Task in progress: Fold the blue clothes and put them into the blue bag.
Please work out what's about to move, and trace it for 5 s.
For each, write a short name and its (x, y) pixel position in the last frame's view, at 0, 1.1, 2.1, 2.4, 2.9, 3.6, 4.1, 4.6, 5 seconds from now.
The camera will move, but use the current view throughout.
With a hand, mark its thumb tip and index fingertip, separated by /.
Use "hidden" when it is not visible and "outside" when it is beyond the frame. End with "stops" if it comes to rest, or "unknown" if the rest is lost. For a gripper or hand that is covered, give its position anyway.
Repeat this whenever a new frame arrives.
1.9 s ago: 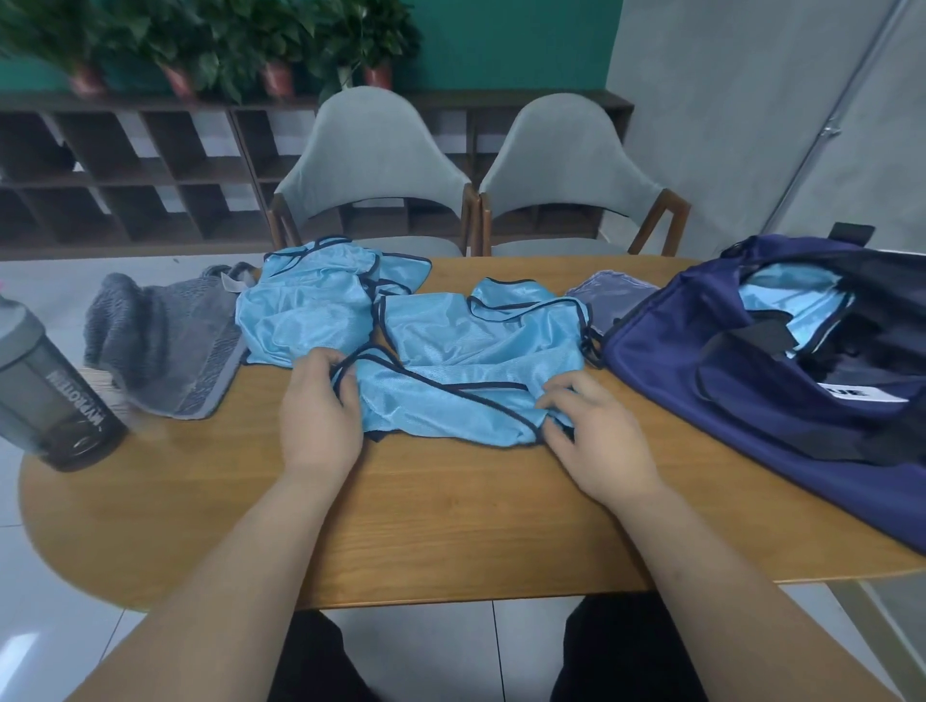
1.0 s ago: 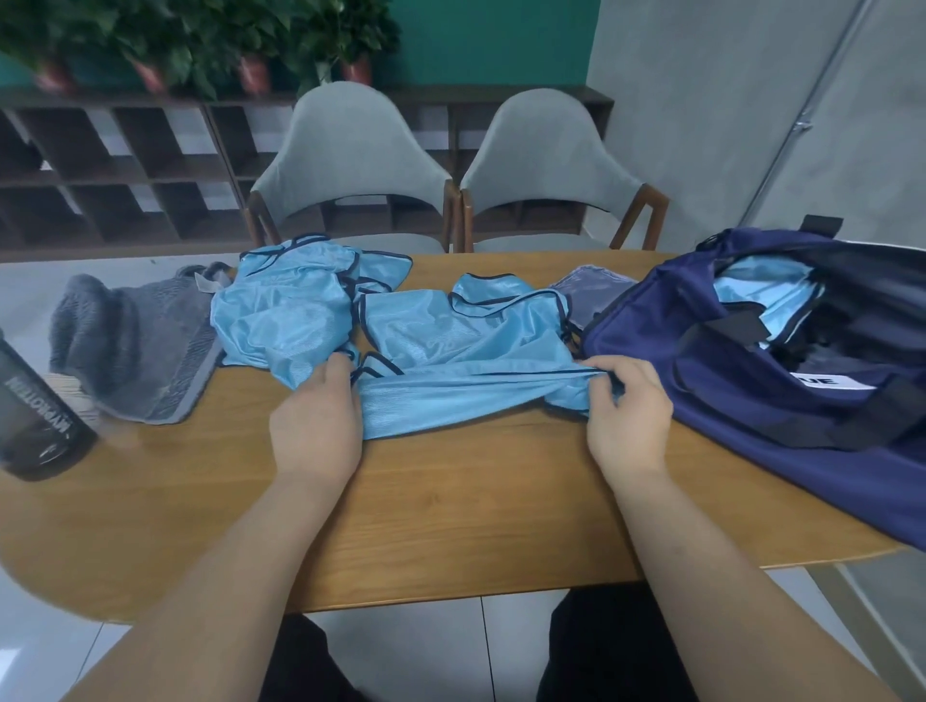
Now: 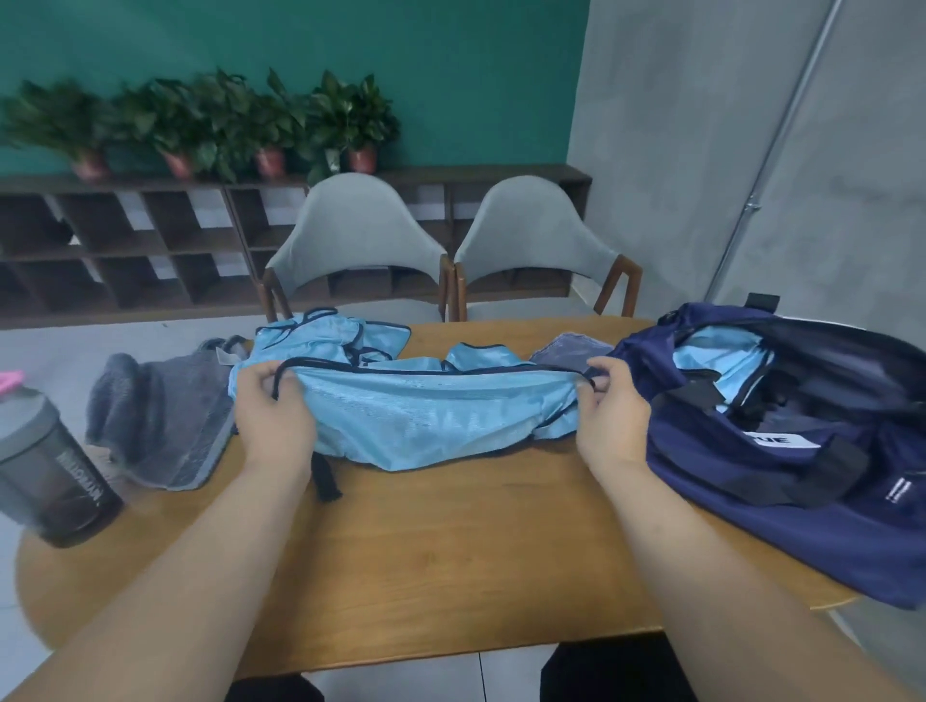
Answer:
light blue sports vest with dark trim: (434, 408) (415, 403) (442, 291) (452, 261) (450, 235) (430, 181) (442, 178) (430, 134) (448, 210)
left hand: (284, 372)/(285, 363) (284, 351)/(288, 354) (253, 185)/(267, 206) (235, 95)/(238, 103) (207, 8)/(216, 6) outside outside outside outside
right hand: (586, 382)/(588, 365) (548, 333)/(546, 323) (628, 174)/(628, 164) (660, 94)/(656, 92) (671, 18)/(665, 6) outside outside outside (665, 47)/(674, 6)

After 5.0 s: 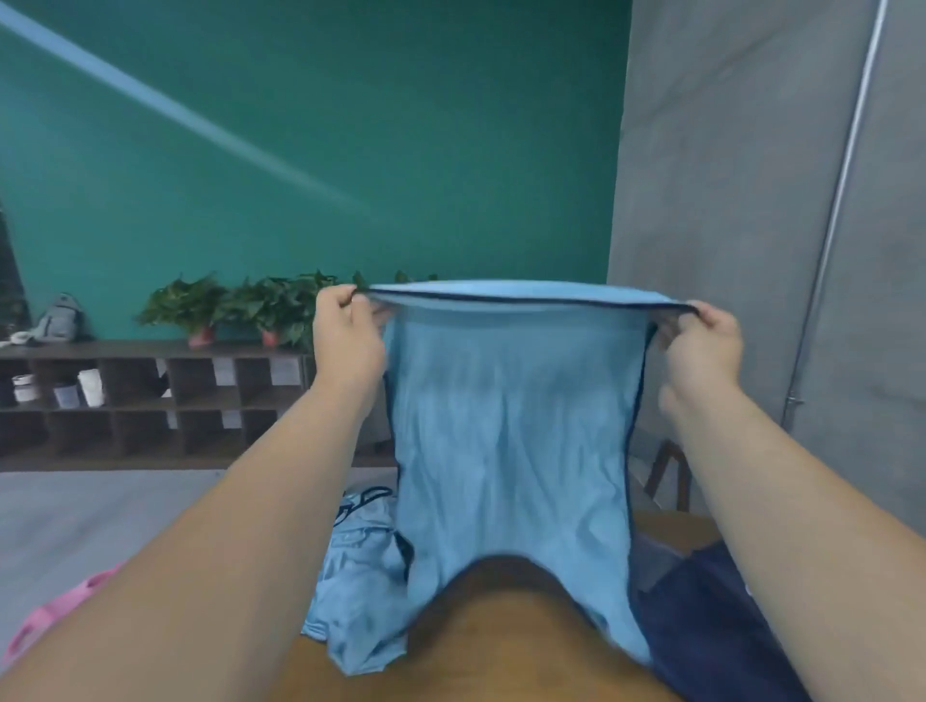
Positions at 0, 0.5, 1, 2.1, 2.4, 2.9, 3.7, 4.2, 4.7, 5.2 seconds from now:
light blue sports vest with dark trim: (514, 441) (508, 461) (472, 608) outside outside outside outside outside outside outside
left hand: (354, 298)/(359, 293) (354, 452)/(360, 442) (320, 682)/(322, 676) outside/(300, 698) outside outside (382, 667)/(374, 693) outside (398, 646)/(377, 625) (349, 607)/(330, 585)
right hand: (688, 324)/(691, 304) (678, 458)/(679, 441) (631, 690)/(624, 676) outside/(699, 681) outside/(718, 690) outside/(656, 700) (635, 668)/(629, 658) outside outside/(444, 677) outside/(444, 681)

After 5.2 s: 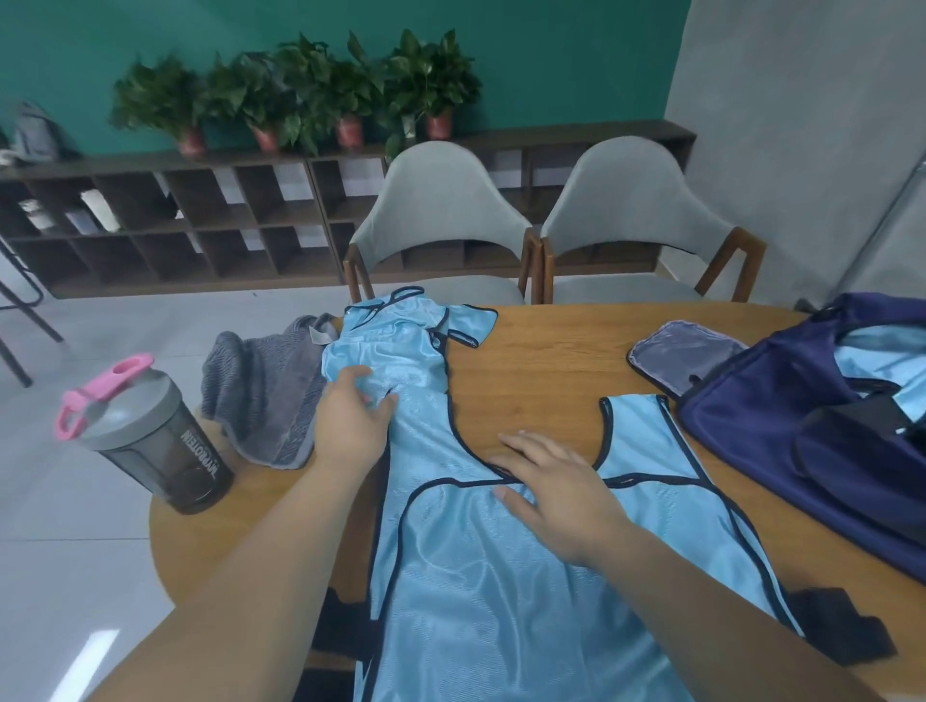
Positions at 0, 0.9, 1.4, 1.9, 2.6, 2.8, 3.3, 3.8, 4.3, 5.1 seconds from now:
light blue sports vest with dark trim: (557, 572) (545, 566) (529, 566) (548, 575) (544, 571) (540, 523) (520, 500) (527, 498) (530, 502) (527, 524)
left hand: (390, 393)/(369, 375) (477, 495)/(470, 469) (465, 495)/(463, 467) (432, 510)/(417, 482) (395, 493)/(399, 476) (382, 408)/(371, 404) (377, 407)/(401, 401) (447, 457)/(441, 404) (464, 484)/(437, 439) (476, 528)/(440, 469)
right hand: (501, 484)/(490, 451) (602, 433)/(630, 401) (579, 432)/(598, 398) (632, 498)/(631, 469) (681, 468)/(677, 455) (684, 404)/(666, 408) (661, 425)/(633, 393) (619, 441)/(596, 369) (628, 493)/(639, 454) (603, 518)/(621, 471)

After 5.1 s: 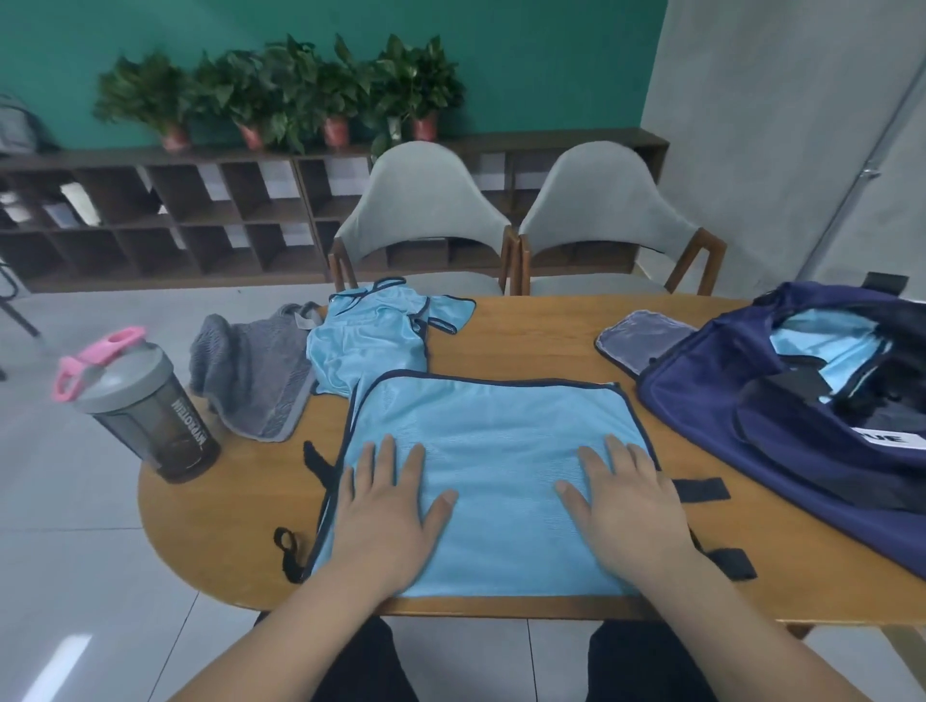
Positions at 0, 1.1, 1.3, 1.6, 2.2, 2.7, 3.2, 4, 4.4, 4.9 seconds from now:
light blue sports vest with dark trim: (495, 485) (493, 504) (486, 499) (491, 506) (488, 506) (499, 501) (435, 503) (433, 508) (525, 506) (533, 508)
left hand: (448, 487)/(417, 438) (633, 533)/(611, 461) (637, 543)/(614, 469) (722, 643)/(699, 579) (679, 618)/(729, 580) (671, 557)/(700, 532) (447, 503)/(437, 495) (326, 544)/(313, 539) (409, 446)/(407, 443) (431, 439)/(421, 415)
right hand: (563, 477)/(582, 438) (592, 439)/(594, 406) (620, 433)/(607, 407) (625, 432)/(606, 407) (632, 422)/(614, 391) (645, 400)/(632, 380) (518, 353)/(510, 331) (443, 423)/(431, 417) (557, 451)/(574, 426) (576, 442)/(595, 424)

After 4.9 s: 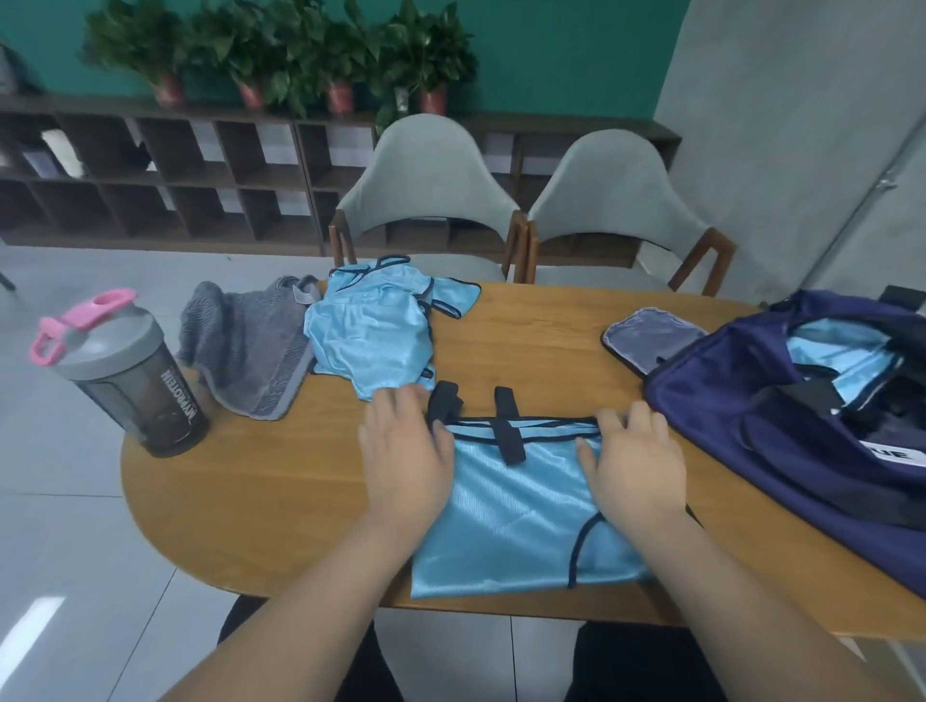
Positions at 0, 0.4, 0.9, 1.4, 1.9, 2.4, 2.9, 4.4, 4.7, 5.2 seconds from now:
light blue sports vest with dark trim: (535, 504) (542, 505) (537, 503) (542, 500) (545, 495) (549, 487) (543, 485) (543, 468) stops
left hand: (435, 427)/(426, 403) (497, 475)/(493, 450) (500, 478)/(495, 444) (496, 479)/(490, 445) (508, 475)/(485, 417) (504, 467)/(492, 422) (517, 482)/(463, 411) (496, 446)/(488, 404) (557, 468)/(552, 434) (687, 584)/(675, 532)
right hand: (582, 439)/(601, 421) (516, 395)/(527, 406) (454, 404)/(450, 386) (488, 388)/(465, 375) (545, 456)/(528, 422) (612, 429)/(617, 420) (621, 414)/(625, 420) (599, 455)/(614, 408) (655, 433)/(655, 408) (644, 433)/(646, 417)

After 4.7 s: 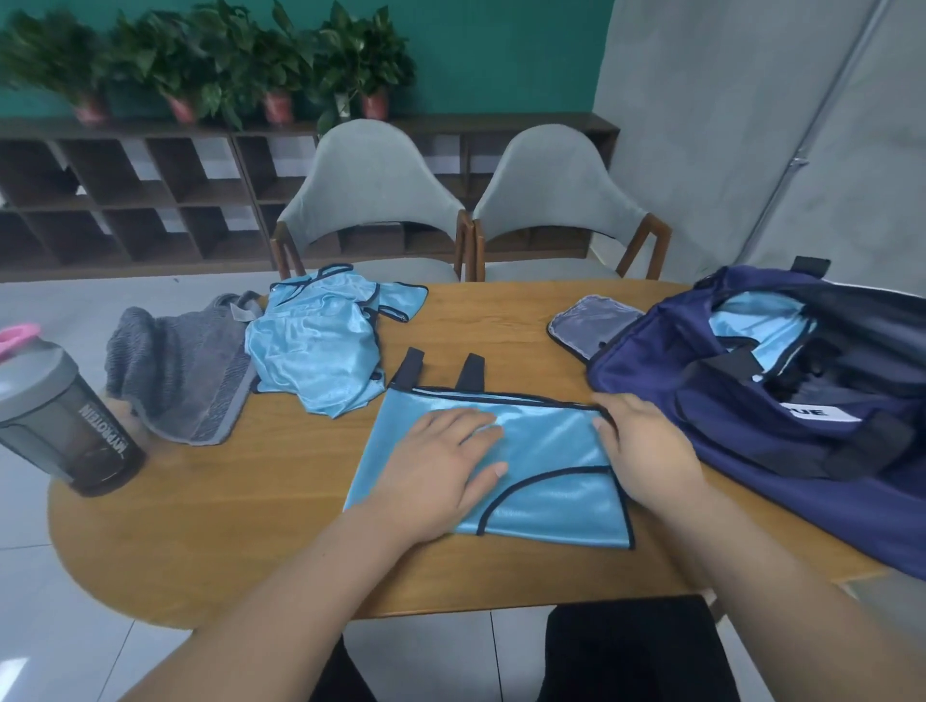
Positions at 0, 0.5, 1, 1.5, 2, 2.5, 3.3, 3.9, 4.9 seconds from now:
light blue sports vest with dark trim: (495, 466) (491, 464) (485, 465) (496, 471) (487, 460) (457, 466) (409, 457) (412, 452) (471, 447)
left hand: (501, 462)/(498, 429) (631, 559)/(620, 510) (600, 566)/(607, 554) (600, 592)/(610, 578) (571, 495)/(587, 491) (417, 478)/(426, 469) (350, 502)/(351, 487) (357, 465)/(372, 417) (468, 435)/(451, 395)
right hand: (597, 416)/(597, 393) (589, 418)/(591, 402) (578, 418)/(584, 406) (604, 428)/(609, 420) (589, 390)/(593, 383) (470, 365)/(480, 362) (389, 376)/(397, 366) (451, 411)/(431, 386) (474, 431)/(482, 393)

